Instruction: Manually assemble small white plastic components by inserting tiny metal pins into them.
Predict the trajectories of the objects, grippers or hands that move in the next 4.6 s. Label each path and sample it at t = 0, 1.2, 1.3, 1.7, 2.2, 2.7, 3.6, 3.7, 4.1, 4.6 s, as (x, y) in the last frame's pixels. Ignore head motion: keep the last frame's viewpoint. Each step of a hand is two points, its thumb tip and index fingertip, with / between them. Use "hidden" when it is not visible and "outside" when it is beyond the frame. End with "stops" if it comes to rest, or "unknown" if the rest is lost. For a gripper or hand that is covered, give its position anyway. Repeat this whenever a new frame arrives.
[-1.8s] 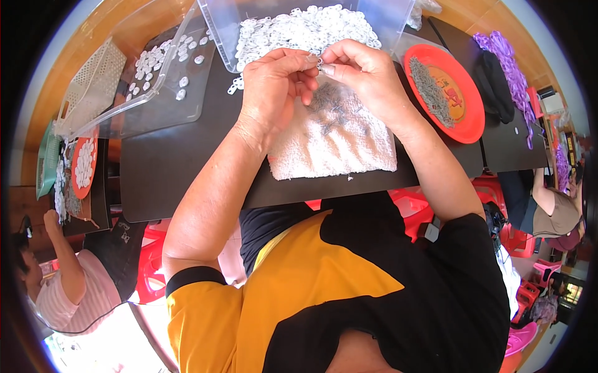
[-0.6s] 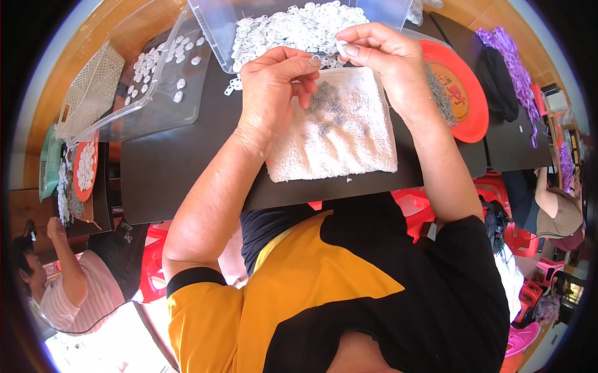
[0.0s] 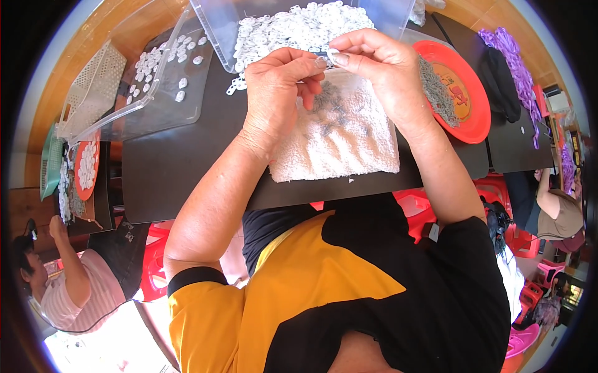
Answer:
white plastic slotted piece: (323, 62) (336, 76) (335, 76) (333, 75) (331, 83) (260, 36) hidden hidden hidden hidden
white plastic oval cap: (334, 56) (336, 69) (335, 69) (332, 68) (332, 79) (261, 34) hidden hidden hidden hidden
tiny metal pin: hidden hidden hidden hidden hidden hidden hidden hidden (345, 59) (329, 65)
left hand: (318, 60)/(317, 64) (349, 88)/(333, 67) (349, 89)/(333, 67) (346, 87)/(331, 64) (349, 94)/(332, 75) (260, 37)/(245, 25) (353, 111)/(349, 104) (350, 111)/(347, 106) (342, 60)/(342, 65) (322, 63)/(331, 73)
right hand: (340, 57)/(335, 48) (344, 63)/(339, 77) (344, 63)/(339, 78) (340, 62)/(343, 83) (337, 71)/(340, 90) (349, 58)/(353, 56) (375, 35)/(377, 34) (375, 35)/(377, 35) (358, 57)/(349, 48) (339, 68)/(338, 66)

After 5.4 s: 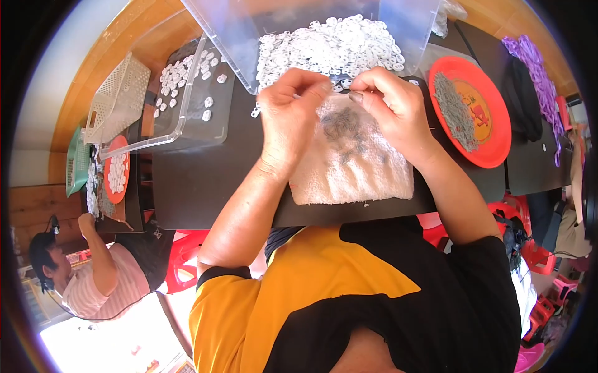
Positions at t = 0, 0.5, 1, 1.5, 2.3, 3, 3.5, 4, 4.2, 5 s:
white plastic slotted piece: hidden hidden hidden (301, 65) (355, 88) (357, 85) (351, 82) (351, 87) (347, 86) (348, 83)
tiny metal pin: (351, 91) (350, 91) (351, 83) (355, 79) (355, 82) (359, 83) (353, 81) (353, 85) hidden hidden
left hand: (324, 85)/(327, 84) (299, 73)/(294, 63) (297, 69)/(292, 63) (304, 67)/(298, 62) (359, 102)/(354, 61) (357, 89)/(352, 89) (346, 83)/(348, 82) (346, 87)/(346, 88) (348, 91)/(348, 92) (345, 85)/(346, 88)
right hand: (362, 94)/(361, 89) (360, 94)/(359, 90) (363, 86)/(361, 85) (363, 85)/(362, 83) (364, 84)/(363, 78) (367, 84)/(369, 79) (363, 82)/(360, 80) (362, 85)/(360, 81) (358, 88)/(354, 84) (357, 83)/(355, 81)

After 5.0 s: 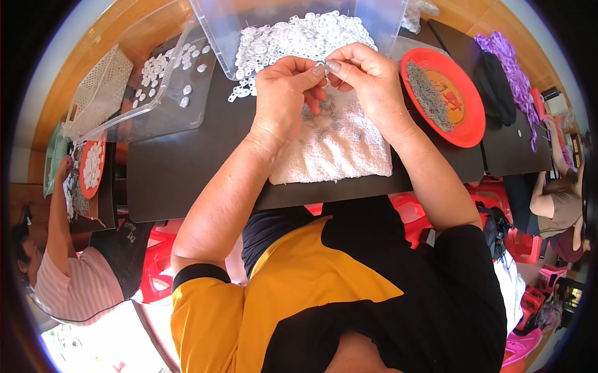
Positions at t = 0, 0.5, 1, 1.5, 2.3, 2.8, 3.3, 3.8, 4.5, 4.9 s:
white plastic slotted piece: (323, 65) (322, 71) (309, 67) (310, 65) hidden hidden hidden hidden hidden hidden
white plastic oval cap: hidden hidden hidden hidden (341, 49) (351, 94) (354, 90) (359, 82) (367, 84) (360, 102)
left hand: (320, 67)/(321, 71) (320, 74)/(320, 76) (308, 65)/(307, 70) (309, 66)/(309, 69) (294, 56)/(294, 60) (300, 56)/(300, 58) (304, 55)/(304, 58) (309, 58)/(309, 62) (313, 60)/(314, 63) (315, 61)/(316, 65)
right hand: (332, 64)/(330, 63) (330, 74)/(330, 78) (332, 38)/(332, 37) (321, 18)/(318, 18) (349, 47)/(349, 41) (375, 69)/(369, 67) (361, 91)/(354, 85) (368, 85)/(362, 79) (377, 85)/(369, 81) (366, 98)/(367, 92)

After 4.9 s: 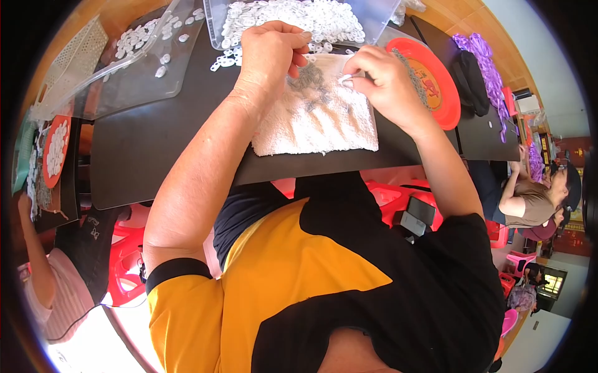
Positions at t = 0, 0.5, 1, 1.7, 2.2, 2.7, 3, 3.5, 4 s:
white plastic slotted piece: hidden (320, 44) (322, 44) (322, 45) (324, 43) (338, 47) (337, 55) (337, 58) (338, 64)
white plastic oval cap: (346, 80) (345, 38) (334, 39) (333, 42) (328, 42) (342, 37) (341, 48) (336, 52) (336, 61)
left hand: (308, 35)/(307, 40) (315, 37)/(314, 44) (314, 40)/(314, 46) (317, 43)/(316, 47) (321, 45)/(319, 51) (341, 56)/(332, 39) (344, 68)/(336, 46) (350, 71)/(335, 49) (351, 75)/(339, 58)
right hand: (353, 77)/(354, 71) (349, 35)/(343, 33) (340, 35)/(332, 30) (338, 39)/(331, 34) (334, 41)/(328, 37) (352, 39)/(343, 28) (352, 42)/(343, 35) (344, 47)/(343, 64) (345, 52)/(345, 72)

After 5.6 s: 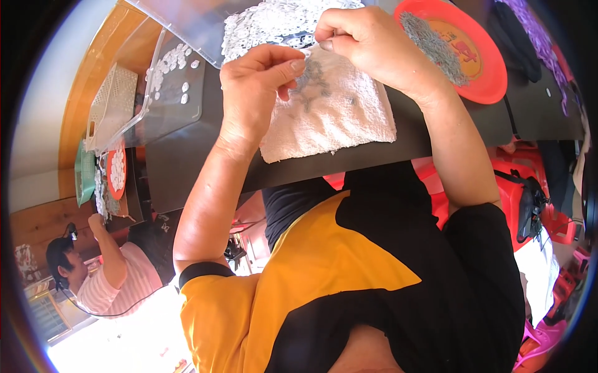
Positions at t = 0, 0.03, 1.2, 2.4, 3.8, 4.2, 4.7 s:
white plastic slotted piece: (306, 54) (305, 54) (330, 36) hidden hidden hidden hidden
left hand: (300, 65)/(300, 59) (299, 62)/(300, 56) (322, 34)/(322, 35) (284, 23)/(287, 24) (297, 27)/(300, 26) (299, 27)/(301, 27) (281, 27)/(282, 24)
right hand: (325, 43)/(323, 43) (327, 41)/(323, 42) (339, 43)/(341, 40) (398, 365)/(372, 344) (348, 55)/(344, 56) (348, 59)/(344, 58) (300, 69)/(290, 66)

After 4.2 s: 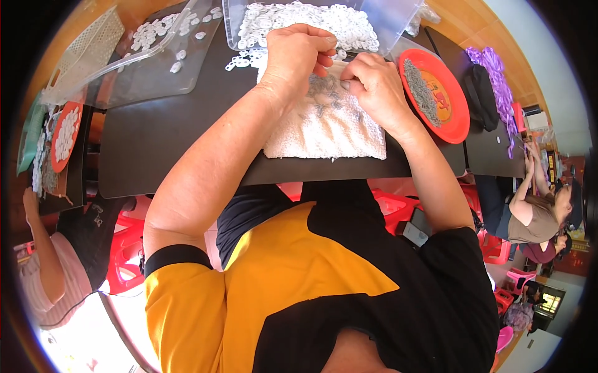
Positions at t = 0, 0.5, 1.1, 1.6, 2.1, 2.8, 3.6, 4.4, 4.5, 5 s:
left hand: (333, 41)/(332, 41) (315, 34)/(315, 31) (294, 23)/(299, 23) (287, 21)/(291, 24) (291, 22)/(296, 24) (293, 24)/(296, 26) (329, 43)/(330, 44) (330, 42)/(329, 42) (331, 42)/(330, 43) (325, 44)/(323, 42)
right hand: (352, 83)/(349, 81) (321, 77)/(318, 71) (337, 56)/(331, 50) (320, 89)/(317, 88) (308, 116)/(310, 113) (314, 107)/(311, 107) (348, 49)/(345, 47) (345, 41)/(344, 43) (343, 43)/(342, 45) (336, 46)/(332, 48)

